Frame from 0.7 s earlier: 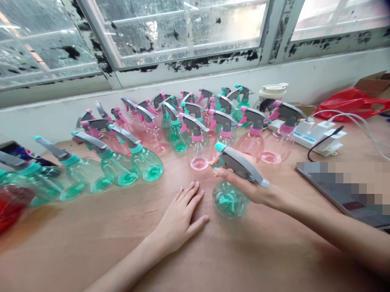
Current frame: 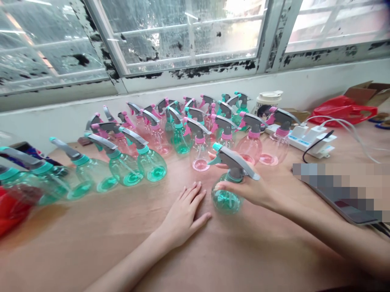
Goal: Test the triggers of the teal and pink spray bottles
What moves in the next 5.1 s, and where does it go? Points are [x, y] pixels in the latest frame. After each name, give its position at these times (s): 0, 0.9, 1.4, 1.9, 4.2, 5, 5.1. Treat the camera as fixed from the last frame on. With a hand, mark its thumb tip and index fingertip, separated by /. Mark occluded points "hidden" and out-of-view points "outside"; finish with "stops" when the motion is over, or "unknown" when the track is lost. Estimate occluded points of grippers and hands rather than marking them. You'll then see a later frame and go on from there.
teal spray bottle: [228, 187] [197, 182] [175, 162] [173, 158] [178, 154] stops
pink spray bottle: [200, 151] [200, 151] [200, 151] [200, 151] [284, 214] [239, 178] [235, 177]
left hand: [209, 215]/[207, 192] [186, 219]/[185, 199] [178, 221]/[177, 202] [177, 223]/[178, 203] unknown
right hand: [214, 185]/[213, 154] [200, 192]/[203, 169] [175, 168]/[180, 148] [175, 163]/[176, 146] [256, 184]/[252, 175] [222, 162]/[226, 163] [220, 161]/[221, 159]

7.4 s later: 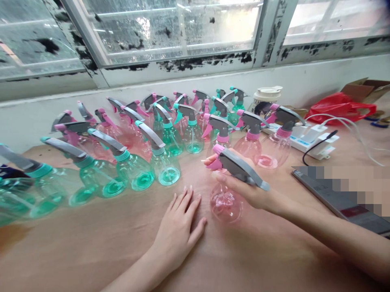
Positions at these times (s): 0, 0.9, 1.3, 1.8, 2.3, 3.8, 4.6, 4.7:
right hand: [214, 176]/[212, 166] [214, 175]/[235, 180] [215, 179]/[212, 169] [217, 178]/[207, 166] [215, 183]/[207, 166] [215, 180]/[208, 166] [214, 181]/[227, 183] [214, 181]/[220, 179]

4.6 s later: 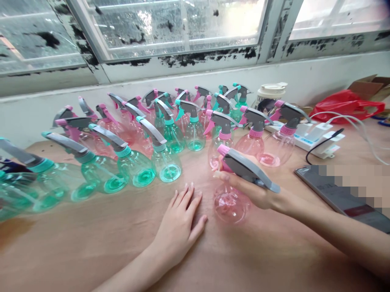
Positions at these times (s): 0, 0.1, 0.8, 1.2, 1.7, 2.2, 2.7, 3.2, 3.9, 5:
pink spray bottle: [232, 193] [232, 193] [229, 192] [229, 193] [203, 169] [192, 156] [195, 154] stops
pink spray bottle: [222, 140] [222, 140] [222, 140] [222, 140] [222, 140] [222, 140] [222, 140] [227, 150] [301, 267] hidden
left hand: [204, 215]/[202, 195] [203, 215]/[202, 195] [203, 215]/[202, 195] [204, 215]/[201, 195] [199, 212]/[197, 197] [199, 212]/[197, 197] [197, 211]/[196, 197] [196, 211]/[196, 196] [257, 264]/[250, 207] [228, 225]/[230, 200]
right hand: [215, 177]/[229, 180] [215, 178]/[222, 176] [213, 188]/[208, 158] [227, 210]/[227, 170] [200, 177]/[208, 154] [186, 161]/[196, 141] [227, 147]/[234, 141] [215, 149]/[227, 139] [269, 263]/[261, 207] [259, 188]/[279, 197]

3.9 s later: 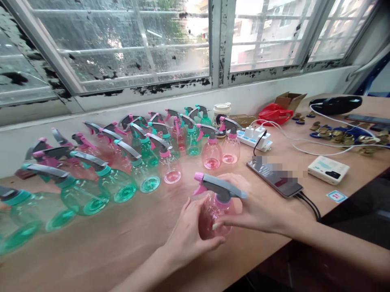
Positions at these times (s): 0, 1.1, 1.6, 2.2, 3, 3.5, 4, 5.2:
pink spray bottle: [217, 212] [213, 186] [201, 180] [195, 180] [192, 180] [195, 182] stops
left hand: [221, 238]/[212, 197] [202, 218]/[202, 197] [200, 214]/[195, 195] [200, 215]/[195, 194] [190, 220]/[190, 198] stops
right hand: [213, 223]/[211, 191] [205, 178]/[215, 181] [192, 171]/[192, 168] [187, 172]/[184, 168] [183, 172]/[189, 172] [186, 175]/[192, 177] [186, 173]/[184, 171] [186, 173]/[192, 175]

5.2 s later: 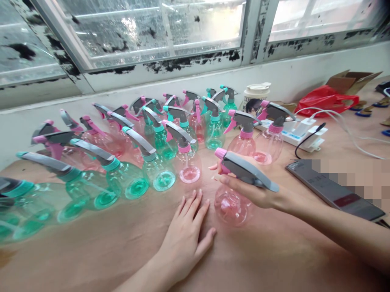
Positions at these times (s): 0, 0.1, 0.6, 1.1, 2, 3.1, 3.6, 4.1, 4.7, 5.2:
pink spray bottle: [233, 195] [234, 195] [234, 196] [234, 195] [234, 195] [235, 195] [237, 195] [238, 196] [236, 204] [224, 181]
right hand: [217, 178]/[224, 180] [218, 177]/[225, 181] [217, 180]/[211, 173] [219, 181]/[211, 170] [218, 177]/[223, 181] [219, 178]/[211, 170] [217, 177]/[226, 180] [215, 184]/[210, 168] [235, 206]/[233, 168] [224, 184]/[231, 160]

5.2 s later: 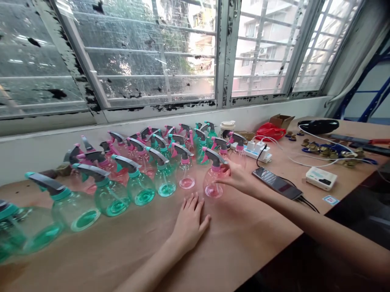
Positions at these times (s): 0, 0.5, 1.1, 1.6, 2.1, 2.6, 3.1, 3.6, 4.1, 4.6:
pink spray bottle: [214, 178] [206, 166] [207, 161] stops
pink spray bottle: [221, 152] [221, 152] [221, 152] [229, 155] [236, 186] [230, 200] [222, 185] [221, 180] stops
left hand: [208, 216]/[205, 201] [208, 216]/[205, 201] [205, 216]/[204, 198] [204, 215]/[204, 196] [230, 214]/[218, 185] [233, 233]/[220, 199] [203, 234]/[197, 203] stops
right hand: [214, 181]/[217, 167] [206, 168]/[210, 156] [229, 153]/[232, 152] [222, 160]/[225, 152] [230, 195]/[236, 185] [218, 197]/[211, 181] [212, 182]/[207, 179] [208, 180]/[213, 181] [206, 181]/[206, 178] [206, 181]/[207, 179]

